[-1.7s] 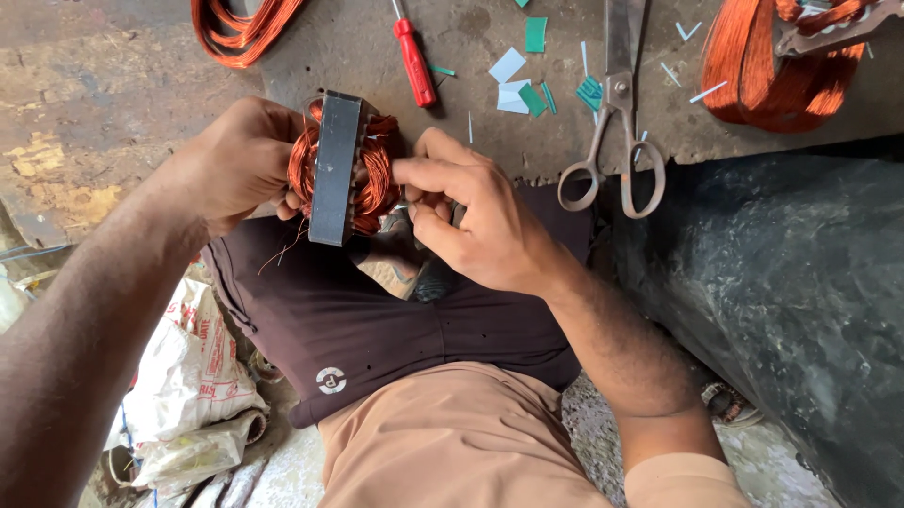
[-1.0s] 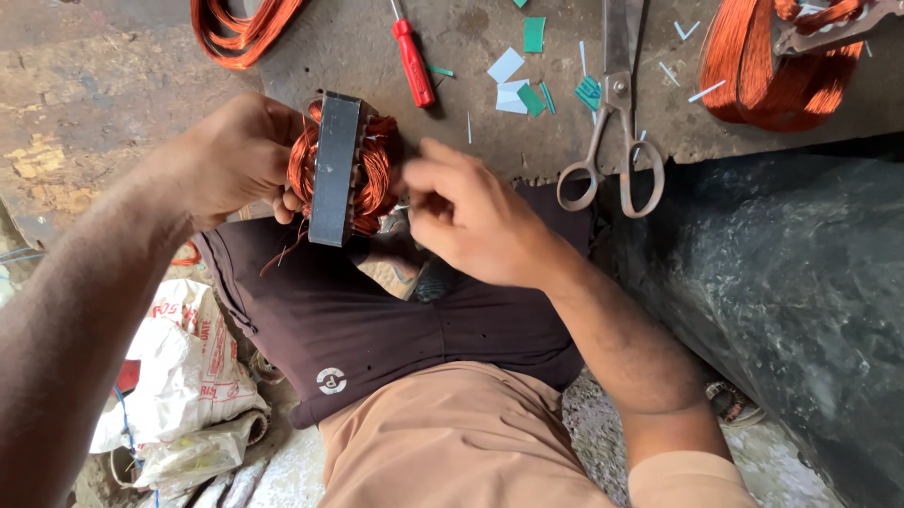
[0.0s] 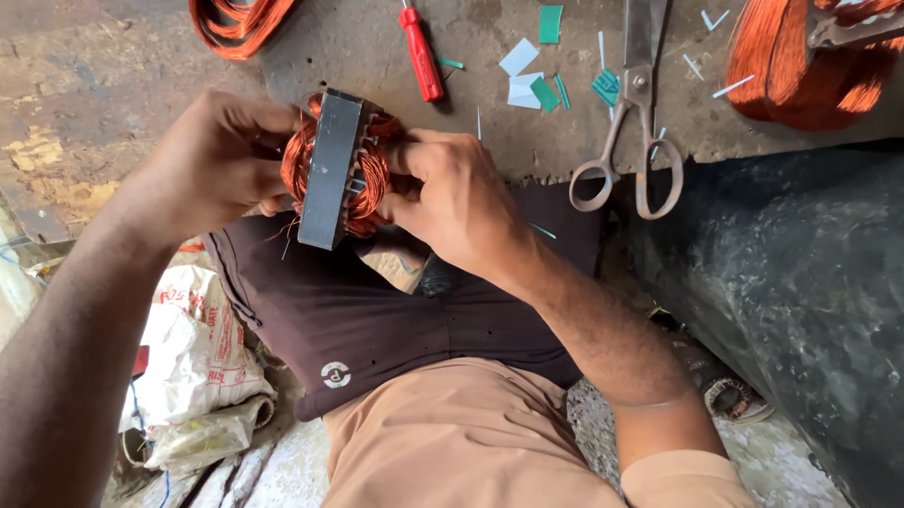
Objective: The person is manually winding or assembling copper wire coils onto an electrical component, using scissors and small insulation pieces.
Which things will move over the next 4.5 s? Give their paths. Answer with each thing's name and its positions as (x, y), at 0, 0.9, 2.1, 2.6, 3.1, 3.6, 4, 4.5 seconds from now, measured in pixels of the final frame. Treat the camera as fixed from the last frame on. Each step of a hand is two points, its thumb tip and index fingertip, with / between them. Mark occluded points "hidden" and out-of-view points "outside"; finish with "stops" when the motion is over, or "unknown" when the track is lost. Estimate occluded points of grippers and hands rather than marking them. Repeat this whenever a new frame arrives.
grey stator with copper windings: (333, 169) (330, 164) (317, 150) (319, 146) (322, 144) (324, 145) (332, 146) (332, 154)
left hand: (315, 184)/(343, 157) (315, 161)/(326, 142) (317, 136)/(325, 113) (324, 129)/(331, 102) (315, 141)/(323, 104) (328, 130)/(334, 109) (333, 135)/(342, 109) (278, 92)/(288, 116)
right hand: (381, 198)/(382, 172) (377, 193)/(375, 155) (381, 206)/(375, 203) (371, 201)/(370, 194) (373, 199)/(375, 187) (377, 193)/(376, 184) (388, 193)/(391, 181) (392, 184)/(394, 180)

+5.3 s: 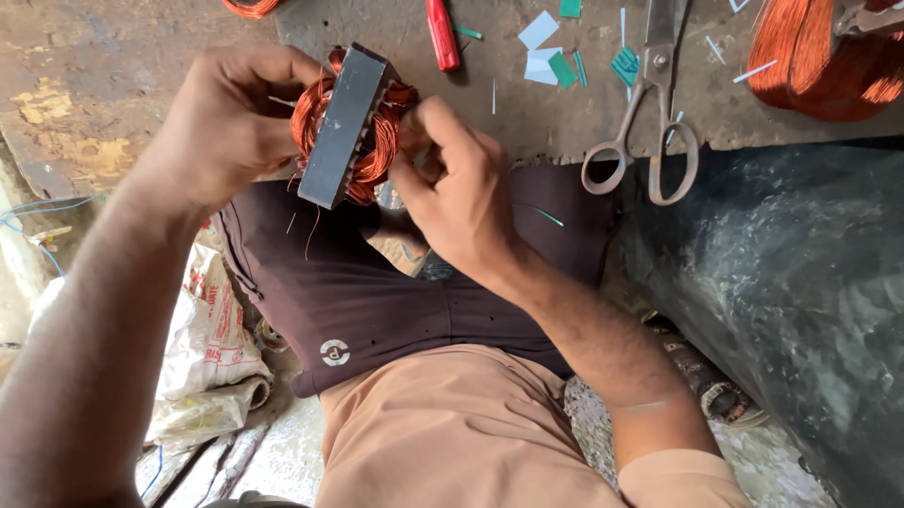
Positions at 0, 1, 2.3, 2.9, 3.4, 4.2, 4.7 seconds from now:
grey stator with copper windings: (346, 127) (332, 123) stops
left hand: (334, 138)/(343, 100) (329, 112)/(340, 85) (339, 98)/(349, 88) (339, 99)/(352, 86) (335, 95)/(345, 81) (333, 95)/(341, 86) (337, 109)/(347, 81)
right hand: (397, 154)/(413, 148) (381, 158)/(383, 139) (378, 179)/(371, 166) (385, 180)/(382, 168) (380, 174)/(377, 165) (371, 168)/(373, 165) (369, 168)/(377, 165)

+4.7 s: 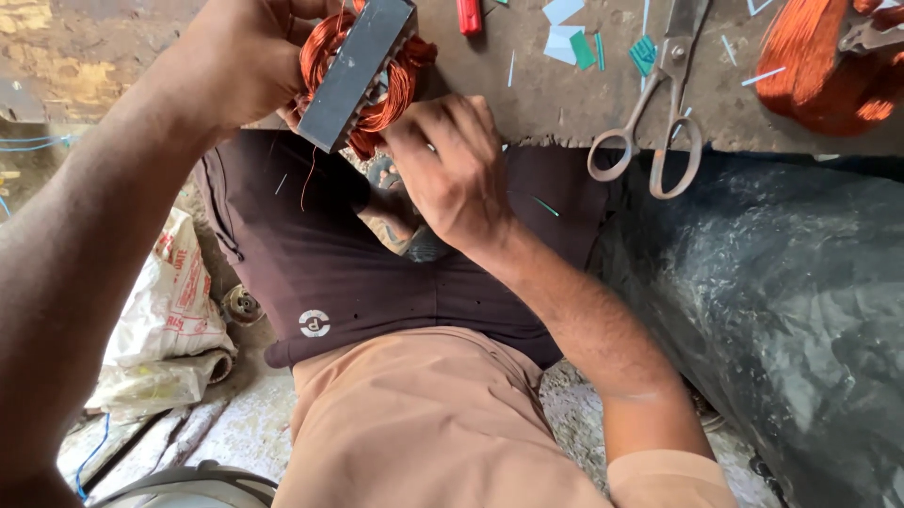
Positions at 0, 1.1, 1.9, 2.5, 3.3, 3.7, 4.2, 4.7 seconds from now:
large metal scissors: (674, 56) (674, 56) (674, 56) (674, 56) (601, 217) (512, 248) (514, 247) (530, 222)
small white insulation piece: (562, 8) (562, 8) (519, 55) (505, 198) (516, 175) (510, 167) (512, 167) (506, 157)
left hand: (366, 63)/(378, 35) (350, 85)/(373, 53) (222, 14)/(233, 25) (501, 209)/(509, 172) (517, 181)/(524, 152) (517, 176)/(525, 145) (519, 172)/(523, 145) (517, 166)/(524, 136)
right hand: (388, 133)/(398, 130) (394, 141)/(407, 133) (476, 108)/(512, 59) (524, 205)/(523, 181) (527, 263)/(539, 249) (459, 309)/(484, 285) (467, 302)/(492, 284) (476, 272)/(495, 258)

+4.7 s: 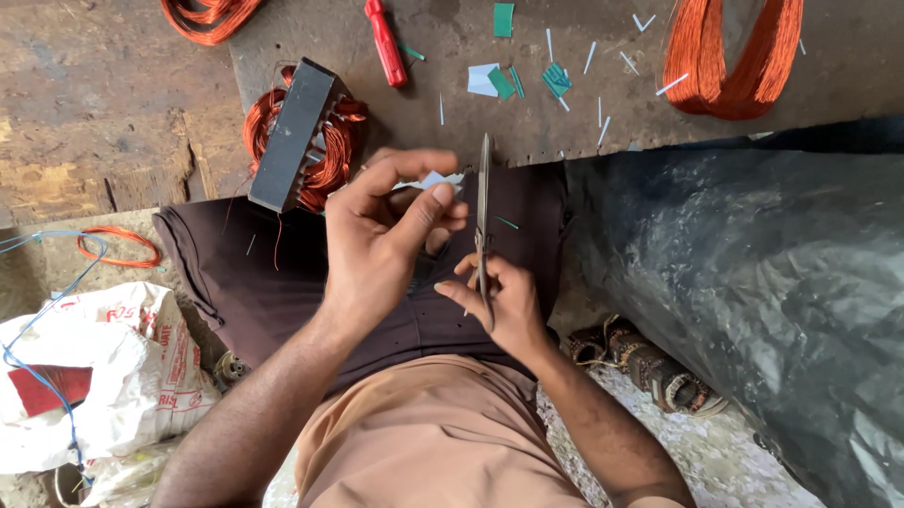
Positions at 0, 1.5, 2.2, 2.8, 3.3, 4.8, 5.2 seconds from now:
large metal scissors: (482, 237) (467, 264) (572, 81) stops
small white insulation piece: (441, 183) (446, 183) (467, 215) (444, 239) (349, 175) hidden hidden
left hand: (444, 192)/(446, 164) (443, 191)/(445, 164) (452, 220)/(449, 202) (430, 242)/(429, 233) (112, 135)/(120, 147) (274, 143)/(280, 105) (277, 139)/(284, 110)
right hand: (441, 293)/(459, 277) (433, 321)/(459, 304) (466, 229)/(479, 196) (451, 251)/(457, 236) (362, 179)/(361, 162) (336, 169)/(348, 158) (334, 167)/(353, 156)

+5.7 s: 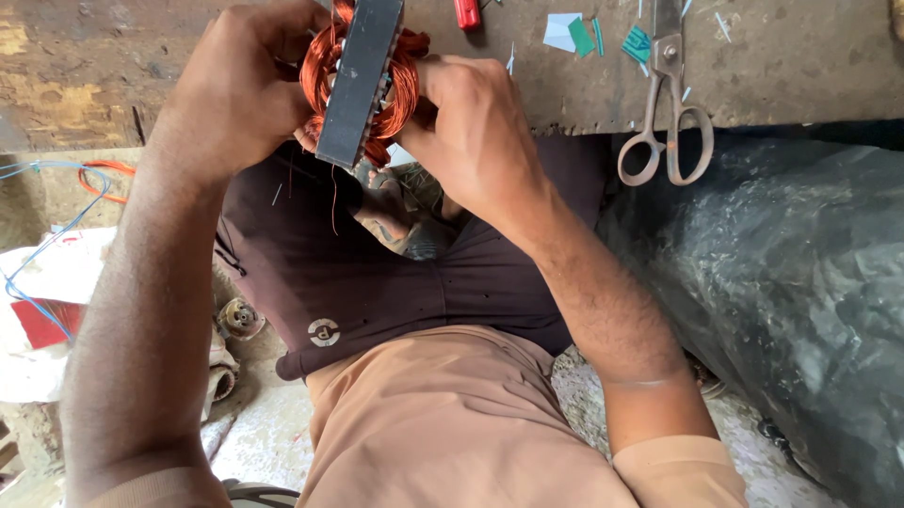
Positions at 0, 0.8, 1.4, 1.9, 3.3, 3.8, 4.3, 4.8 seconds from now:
grey stator with copper windings: (360, 79) (357, 78) (349, 76) (352, 80) (343, 73) stops
left hand: (335, 86)/(347, 50) (338, 87)/(361, 48) (339, 76)/(354, 34) (340, 82)/(357, 39) (338, 65)/(353, 41) (334, 67)/(353, 34) (339, 69)/(359, 32) (334, 71)/(360, 39)
right hand: (389, 112)/(387, 92) (384, 110)/(407, 110) (384, 107)/(400, 101) (388, 113)/(397, 100) (391, 104)/(396, 103) (388, 108)/(399, 107) stops

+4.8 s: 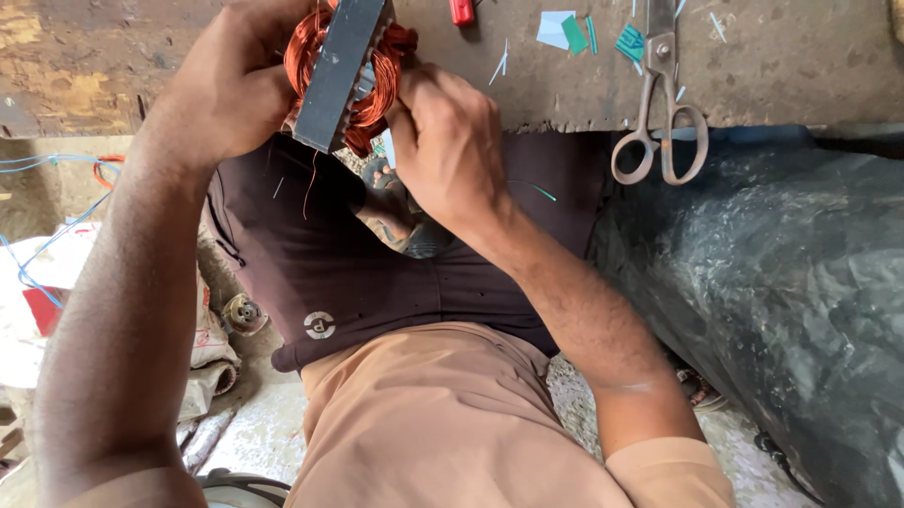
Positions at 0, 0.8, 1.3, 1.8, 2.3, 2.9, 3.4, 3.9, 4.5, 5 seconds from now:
left hand: (334, 63)/(361, 31) (331, 66)/(357, 26) (366, 93)/(379, 28) (364, 85)/(369, 16) (323, 97)/(348, 34) (362, 89)/(360, 32) (338, 88)/(362, 33) (349, 82)/(359, 28) (343, 70)/(356, 36) (356, 75)/(363, 45)
right hand: (396, 103)/(401, 102) (397, 104)/(395, 92) (396, 137)/(401, 112) (386, 135)/(394, 120) (389, 142)/(388, 128) (399, 145)/(392, 135) (395, 144)/(398, 131) (389, 143)/(388, 129) stops

